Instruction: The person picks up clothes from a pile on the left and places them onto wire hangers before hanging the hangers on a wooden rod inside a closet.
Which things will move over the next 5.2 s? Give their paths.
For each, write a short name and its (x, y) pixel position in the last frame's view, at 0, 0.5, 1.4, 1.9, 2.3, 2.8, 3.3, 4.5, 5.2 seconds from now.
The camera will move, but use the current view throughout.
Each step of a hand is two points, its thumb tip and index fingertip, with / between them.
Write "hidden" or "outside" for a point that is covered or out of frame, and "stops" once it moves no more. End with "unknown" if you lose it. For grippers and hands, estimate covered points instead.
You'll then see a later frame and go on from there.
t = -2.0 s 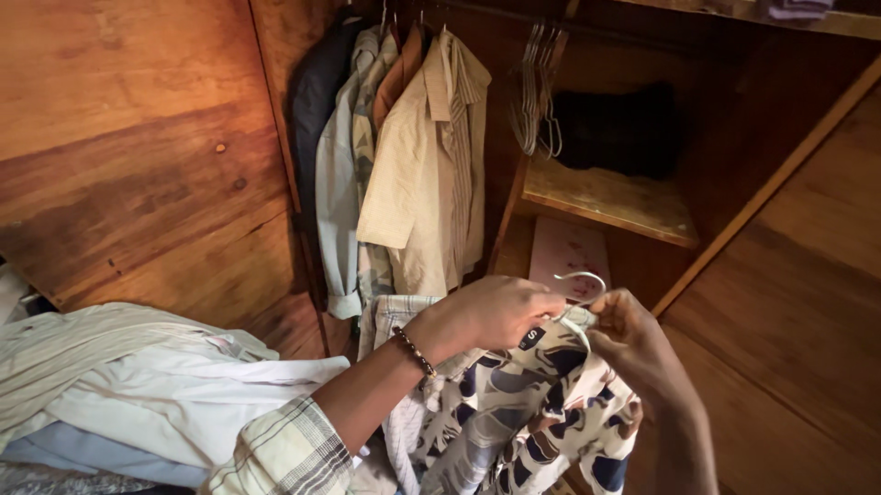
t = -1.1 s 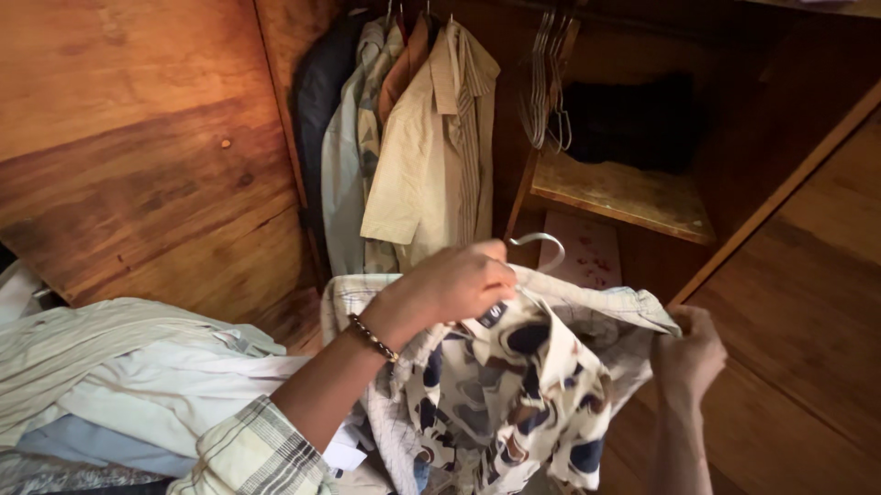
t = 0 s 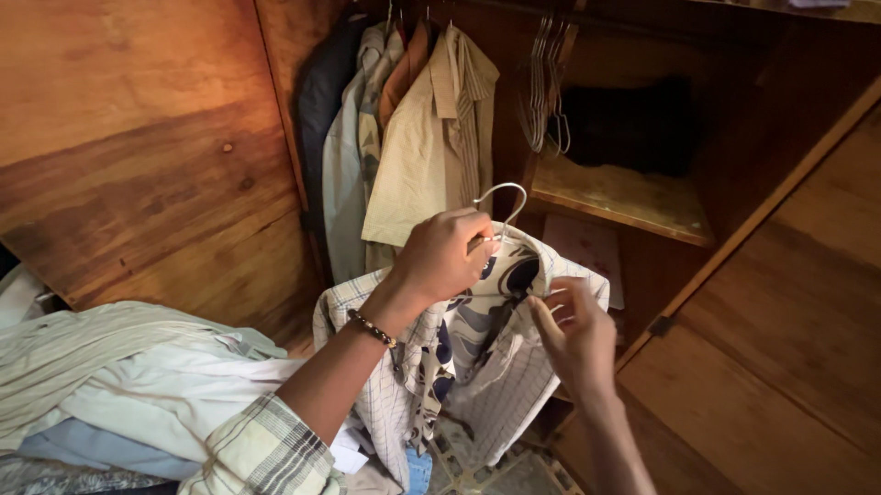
white wire hanger: (511, 219) (547, 236) (671, 269) (701, 266) (674, 274) (626, 269) (645, 276) (493, 262) (398, 274)
navy and cream patterned shirt: (468, 330) (485, 363) (616, 360) (630, 350) (617, 368) (583, 371) (571, 374) (426, 339) (351, 349)
white checked shirt: (523, 357) (549, 377) (526, 347) (551, 348) (527, 361) (633, 403) (616, 420) (373, 311) (297, 317)
left hand: (499, 244)/(480, 243) (526, 261)/(517, 255) (484, 272)/(470, 281) (503, 302)/(499, 301) (525, 283)/(505, 293) (605, 294)/(604, 288) (600, 294)/(606, 284) (260, 326)/(261, 325) outside
right hand: (533, 307)/(547, 294) (566, 242)/(567, 224) (681, 232)/(681, 274) (722, 231)/(716, 272) (681, 242)/(690, 283) (646, 251)/(629, 263) (613, 308)/(602, 285) (472, 276)/(472, 266) (384, 286)/(386, 272)

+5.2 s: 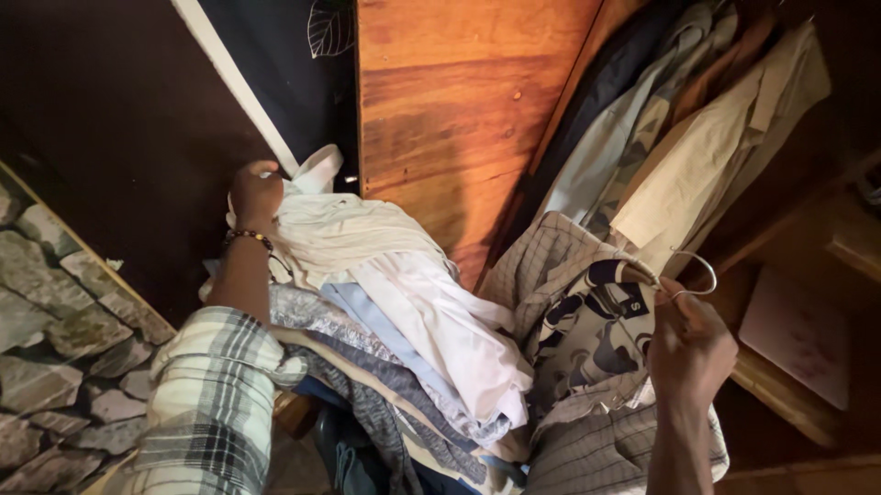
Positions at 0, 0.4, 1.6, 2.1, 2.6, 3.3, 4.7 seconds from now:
white wire hanger: (688, 290) (693, 291) (792, 360) outside outside outside outside
navy and cream patterned shirt: (595, 337) (593, 338) (654, 395) (781, 479) outside outside outside
white checked shirt: (551, 282) (545, 281) (602, 322) (706, 387) outside (754, 460) (730, 439)
cream striped shirt: (330, 231) (337, 232) (421, 201) (691, 249) (728, 370) (824, 418) (796, 380)
left hand: (274, 177)/(274, 166) (272, 181)/(273, 174) (444, 80)/(438, 79) (790, 120)/(783, 115) (820, 281)/(798, 275) outside outside
right hand: (665, 294)/(670, 281) (664, 296)/(670, 284) (752, 357)/(761, 345) outside outside outside outside

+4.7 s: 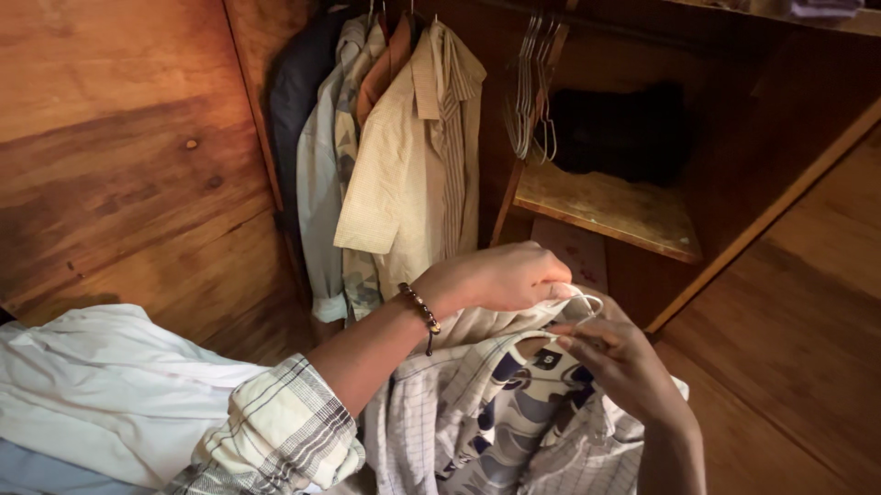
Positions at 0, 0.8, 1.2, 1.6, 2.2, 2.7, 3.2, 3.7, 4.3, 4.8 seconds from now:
white wire hanger: (585, 320) (589, 314) (621, 312) (651, 314) (629, 319) (592, 321) (595, 326) (540, 319) (509, 328) (462, 270)
navy and cream patterned shirt: (530, 412) (536, 411) (549, 418) (553, 400) (531, 420) (519, 435) (510, 433) (488, 430) (433, 430) (416, 397)
white checked shirt: (447, 406) (441, 414) (449, 403) (461, 377) (587, 482) (574, 492) (550, 490) (541, 472) (504, 463) (494, 421)
cream striped shirt: (489, 325) (473, 299) (505, 301) (503, 297) (448, 367) (417, 396) (413, 437) (390, 438) (360, 408) (358, 389)
left hand: (564, 291)/(541, 297) (441, 250)/(435, 257) (454, 311)/(450, 284) (414, 319)/(424, 317) (465, 421)/(464, 400) (522, 348)/(511, 335) (511, 374)/(517, 358) (516, 354)/(529, 315) (484, 355)/(496, 314) (450, 306)/(447, 287)
right hand: (565, 343)/(551, 341) (572, 340)/(560, 339) (597, 335)/(595, 335) (616, 330)/(624, 322) (596, 336)/(599, 337) (562, 348)/(559, 343) (561, 355)/(557, 352) (541, 342)/(536, 342) (514, 345)/(507, 345) (635, 327)/(647, 328)

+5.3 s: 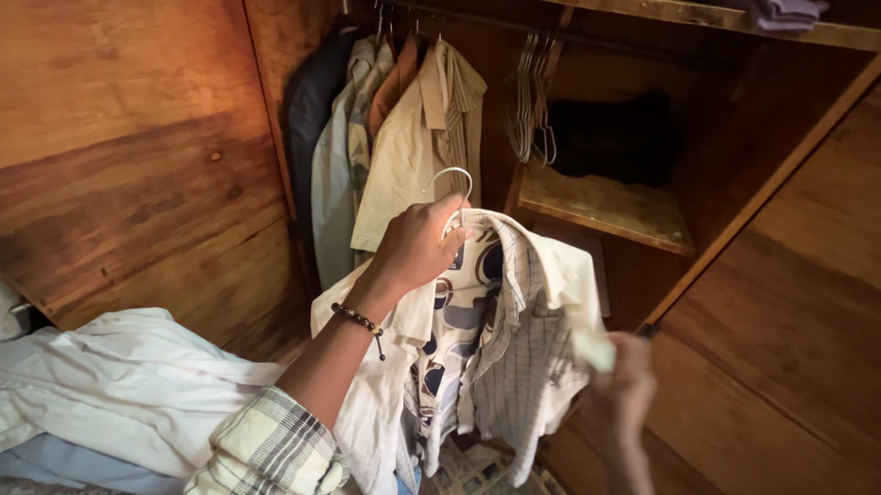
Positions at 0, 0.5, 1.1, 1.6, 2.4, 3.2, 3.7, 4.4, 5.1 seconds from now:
white wire hanger: (463, 203) (462, 199) (487, 218) (487, 216) (505, 121) (505, 159) (571, 230) (600, 274) (612, 287)
navy and cream patterned shirt: (454, 330) (447, 332) (436, 382) (445, 357) (468, 301) (455, 332) (498, 361) (537, 378) (558, 391)
white checked shirt: (523, 357) (498, 373) (480, 361) (487, 344) (510, 275) (514, 256) (554, 321) (582, 380) (590, 398)
cream striped shirt: (392, 351) (526, 325) (526, 328) (532, 338) (552, 262) (534, 317) (554, 383) (596, 415) (609, 431)
left hand: (472, 231)/(462, 214) (469, 228)/(458, 211) (487, 248)/(483, 229) (491, 248)/(485, 221) (507, 164)/(498, 139) (500, 200)/(496, 180) (562, 257)/(561, 220) (516, 282)/(530, 261) (533, 314)/(529, 315)
right hand: (590, 347)/(604, 338) (539, 378)/(538, 367) (489, 322)/(477, 326) (608, 340)/(604, 340) (510, 334)/(524, 325) (558, 324)/(544, 334) (564, 275)/(583, 254) (598, 308)/(595, 301) (598, 317)/(608, 316)

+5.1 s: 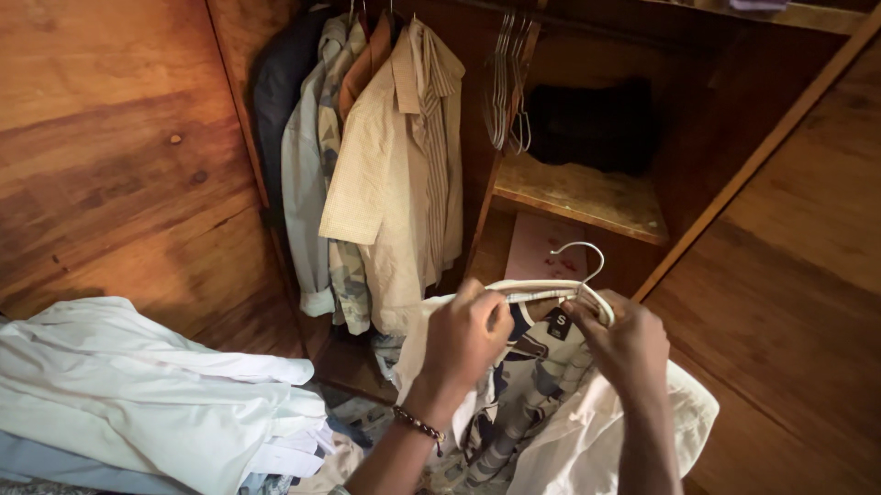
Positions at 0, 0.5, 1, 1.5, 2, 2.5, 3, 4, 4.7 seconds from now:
white wire hanger: (586, 279) (637, 285) (664, 277) (681, 277) (656, 286) (607, 307) (476, 282) (415, 187) (446, 48)
navy and cream patterned shirt: (530, 385) (530, 378) (564, 370) (569, 386) (568, 395) (557, 415) (453, 370) hidden (513, 216)
white checked shirt: (562, 392) (571, 380) (586, 384) (617, 379) (609, 377) (581, 395) hidden hidden hidden
cream striped shirt: (578, 426) (488, 341) (482, 345) (493, 353) (494, 367) (499, 412) (408, 447) (407, 339) (430, 251)
left hand: (504, 307)/(500, 309) (461, 272)/(472, 269) (448, 236)/(448, 250) (472, 268)/(460, 272) (487, 327)/(471, 302) (493, 380)/(482, 375) (410, 374)/(400, 371) (396, 289)/(386, 274) (412, 148)/(396, 146)
right hand: (571, 310)/(582, 309) (605, 310)/(609, 310) (628, 301)/(631, 299) (646, 300)/(651, 298) (630, 316)/(634, 313) (590, 339)/(594, 327) (508, 361)/(544, 332) (447, 377)/(482, 317) (501, 303)/(512, 264)

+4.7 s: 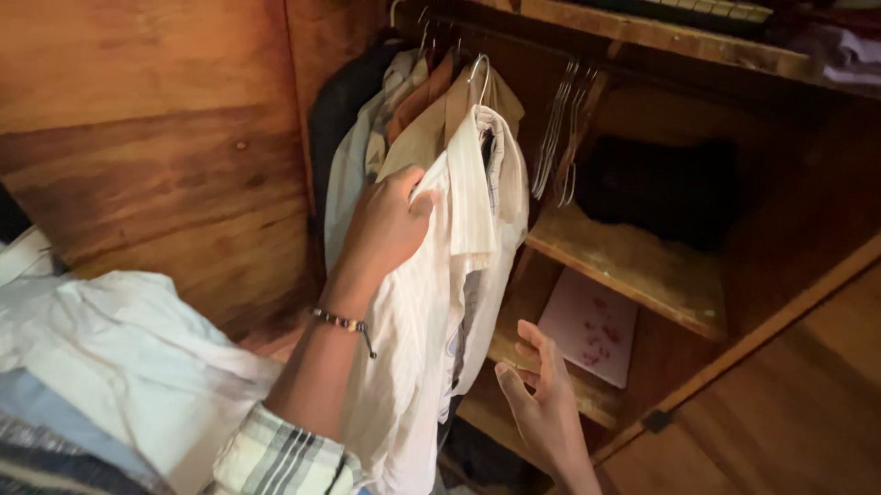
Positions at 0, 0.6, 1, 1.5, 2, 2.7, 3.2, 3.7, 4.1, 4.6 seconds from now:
white wire hanger: (480, 99) (499, 86) (516, 71) (523, 52) (529, 70) (495, 65) (505, 67) stops
navy and cream patterned shirt: (468, 296) (443, 261) hidden hidden hidden (477, 221) (491, 226) stops
cream striped shirt: (434, 296) (445, 231) (465, 223) (483, 205) (481, 229) (451, 220) (461, 217) (448, 222) stops
left hand: (432, 191)/(419, 186) (466, 142)/(463, 132) (493, 120)/(493, 115) (500, 94)/(497, 80) (496, 148)/(490, 128) (456, 139)/(442, 127) (437, 230)/(430, 228) (451, 293)/(444, 267) (442, 336)/(443, 338) (462, 354)/(463, 359)
right hand: (502, 364)/(525, 323) (489, 277)/(508, 249) (496, 267)/(512, 252) (503, 269)/(515, 258) (502, 276)/(509, 263) (519, 316)/(522, 303) (496, 335)/(500, 319) (500, 354)/(504, 343) (504, 397)/(502, 379) (517, 404)/(516, 392)

